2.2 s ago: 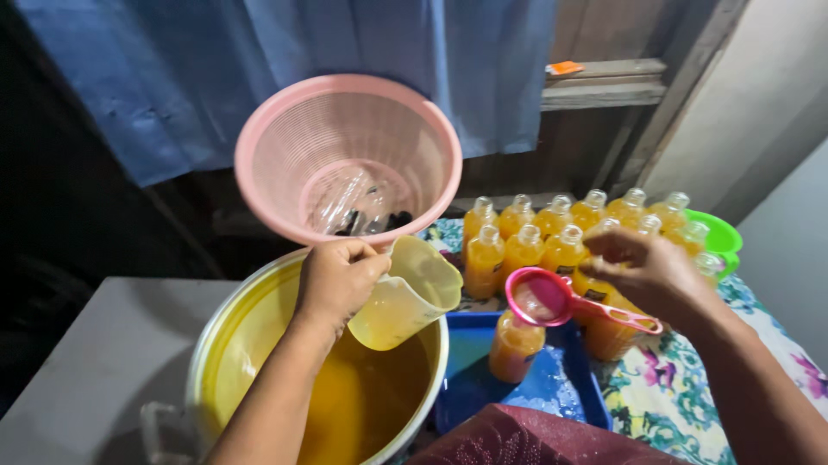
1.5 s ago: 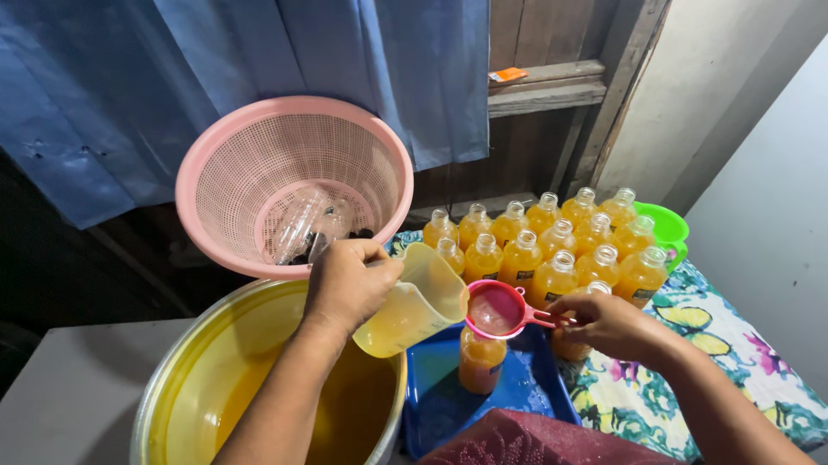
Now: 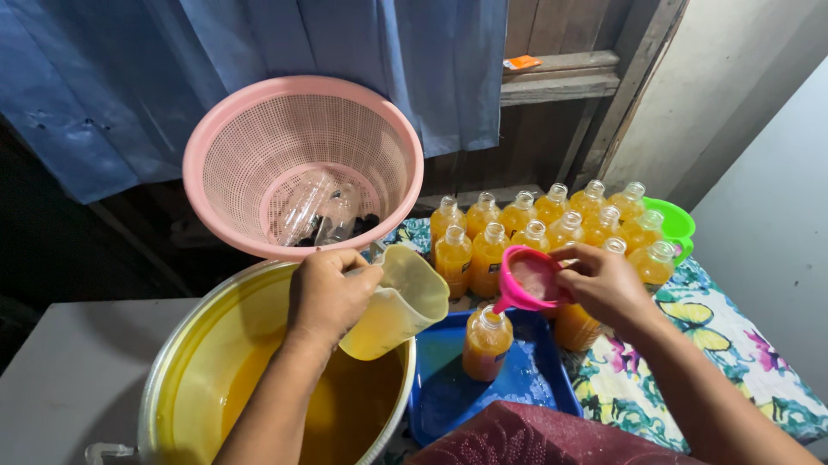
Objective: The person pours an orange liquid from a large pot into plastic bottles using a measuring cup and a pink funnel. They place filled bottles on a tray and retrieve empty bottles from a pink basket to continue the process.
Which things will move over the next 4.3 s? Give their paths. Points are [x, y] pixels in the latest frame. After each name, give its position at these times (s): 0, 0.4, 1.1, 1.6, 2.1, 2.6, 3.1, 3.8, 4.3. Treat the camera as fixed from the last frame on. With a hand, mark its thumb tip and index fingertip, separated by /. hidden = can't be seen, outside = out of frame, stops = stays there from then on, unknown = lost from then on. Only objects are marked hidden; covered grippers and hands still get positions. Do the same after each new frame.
translucent measuring cup: [396, 302] [424, 287] [451, 287] [452, 290] [398, 293] [357, 329] [365, 348] stops
pink funnel with strainer: [530, 279] [506, 298] [506, 298] [508, 300] [499, 295] [499, 295] [499, 295] [498, 294] [555, 316]
left hand: [376, 271]/[370, 279] [412, 247]/[407, 252] [462, 245]/[460, 241] [464, 251]/[462, 242] [367, 262]/[372, 282] [369, 339]/[367, 337] [388, 359]/[395, 376] [456, 325]/[443, 326] [495, 335]/[485, 305]
right hand: [559, 272]/[550, 258] [530, 285]/[518, 267] [527, 284]/[518, 268] [527, 286]/[517, 270] [497, 265]/[494, 244] [377, 350]/[376, 314] [414, 366]/[401, 340] [513, 329]/[504, 310] [568, 318]/[571, 314]

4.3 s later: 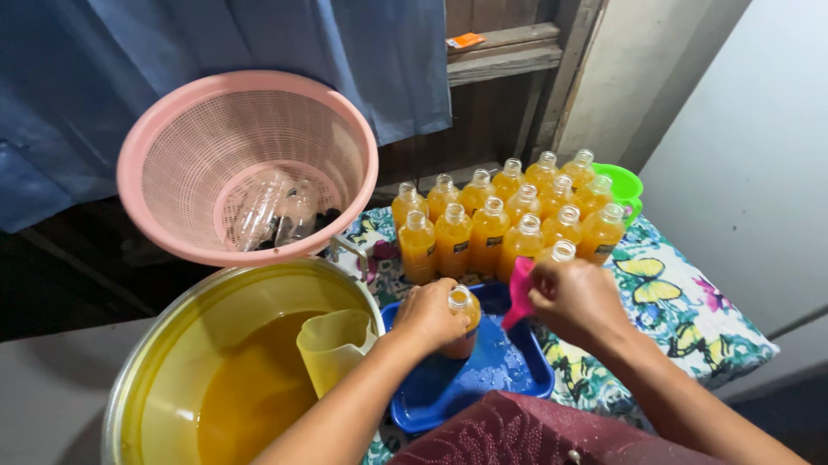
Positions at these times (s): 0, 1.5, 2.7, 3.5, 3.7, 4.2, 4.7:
pink funnel with strainer: [523, 291] [499, 362] stops
bottle of orange liquid: [459, 323] [495, 287] [612, 270] [594, 283] stops
left hand: [465, 319]/[454, 290] [476, 306]/[475, 260] [663, 291]/[652, 260] [567, 247]/[555, 235] [486, 222]/[478, 211] [300, 236]/[293, 226] [271, 239]/[263, 240]
right hand: [533, 292]/[535, 287] [491, 265]/[501, 239] [632, 255]/[638, 233] [584, 227]/[578, 207] [505, 230]/[494, 203] [336, 235]/[329, 217] [301, 247]/[300, 244]

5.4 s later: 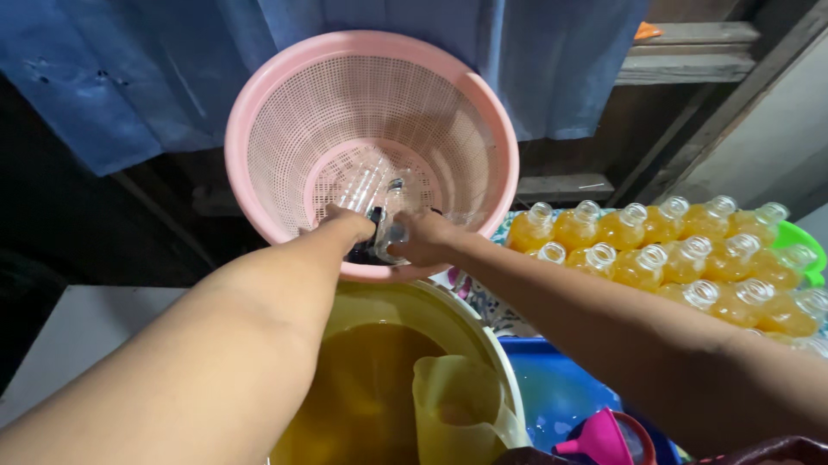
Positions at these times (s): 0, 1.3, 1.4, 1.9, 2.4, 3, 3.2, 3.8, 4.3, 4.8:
clear plastic bottle: [362, 186] [332, 180] [327, 180] [344, 149] [432, 73] [504, 76] [552, 99] [630, 290] [693, 431] [651, 435]
clear plastic bottle: [395, 217] [396, 221] [395, 218] [399, 168] [548, 83] [514, 301] [491, 309] [485, 315] stops
left hand: [368, 238]/[358, 236] [372, 187]/[381, 193] [378, 182]/[387, 188] [374, 165]/[385, 184] [441, 150]/[440, 163] [457, 105]/[412, 129] [482, 117]/[437, 145] [581, 187]/[522, 184] [705, 397]/[659, 347] [633, 423]/[591, 376]
right hand: [392, 253]/[401, 220] [381, 228]/[388, 236] [382, 226]/[388, 234] [387, 222]/[384, 199] [522, 158]/[529, 120] [488, 332]/[520, 297] [470, 336]/[504, 302] [564, 347]/[583, 319] [666, 455]/[670, 355] [626, 437]/[639, 363]

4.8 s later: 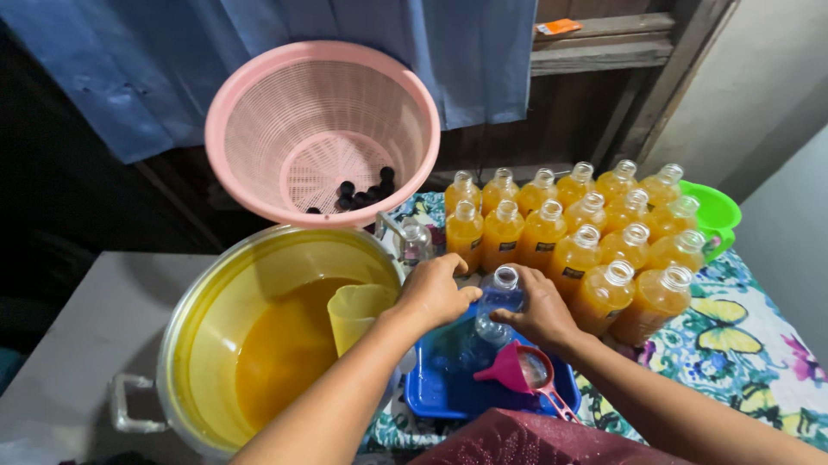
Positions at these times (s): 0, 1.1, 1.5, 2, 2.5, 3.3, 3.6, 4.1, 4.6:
translucent measuring cup: [361, 318] [361, 318] [361, 318] [361, 318] [361, 318] [361, 318] [361, 318] [359, 313] [325, 331]
pink funnel with strainer: [517, 368] [495, 373] [494, 374] [533, 244] [512, 262] [519, 273] stops
left hand: [479, 293]/[461, 268] [504, 370]/[486, 350] [481, 381]/[489, 355] [513, 238]/[514, 234] [488, 264]/[490, 262] [484, 260]/[481, 261] [431, 260]/[421, 276] [394, 330]/[385, 339] [309, 331]/[317, 328]
right hand: [493, 317]/[507, 266] [520, 397]/[516, 389] [534, 375]/[534, 341] [568, 248]/[555, 246] [543, 258]/[538, 255] [555, 251]/[548, 251] [532, 222]/[533, 207] [395, 317]/[395, 299] [358, 295]/[363, 292]

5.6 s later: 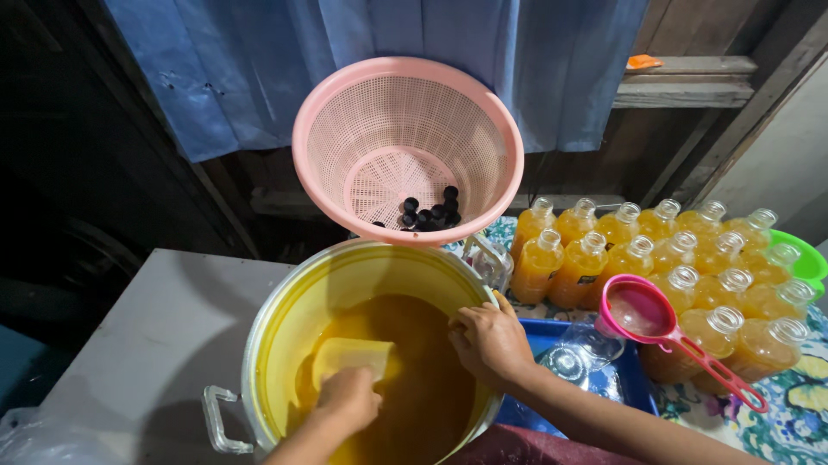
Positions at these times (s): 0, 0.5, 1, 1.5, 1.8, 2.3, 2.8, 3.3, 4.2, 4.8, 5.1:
translucent measuring cup: [352, 364] [421, 386] [429, 320] [589, 301] [640, 304] [632, 307] [626, 313] [630, 307] stops
left hand: [377, 398]/[366, 388] [417, 381]/[405, 384] [406, 314]/[389, 326] [533, 277]/[515, 286] [579, 279]/[556, 291] [582, 288]/[565, 291] [590, 303]/[563, 291] [599, 299]/[565, 279] [609, 294]/[576, 264] stops
right hand: [456, 333]/[455, 331] [457, 332]/[458, 332] [498, 311]/[485, 303] [740, 270]/[730, 255] [708, 362]/[701, 318] [707, 364]/[675, 344] [699, 356]/[671, 330] [698, 354]/[674, 333] [692, 349]/[677, 331] [691, 349]/[678, 330] [695, 355]/[673, 330]

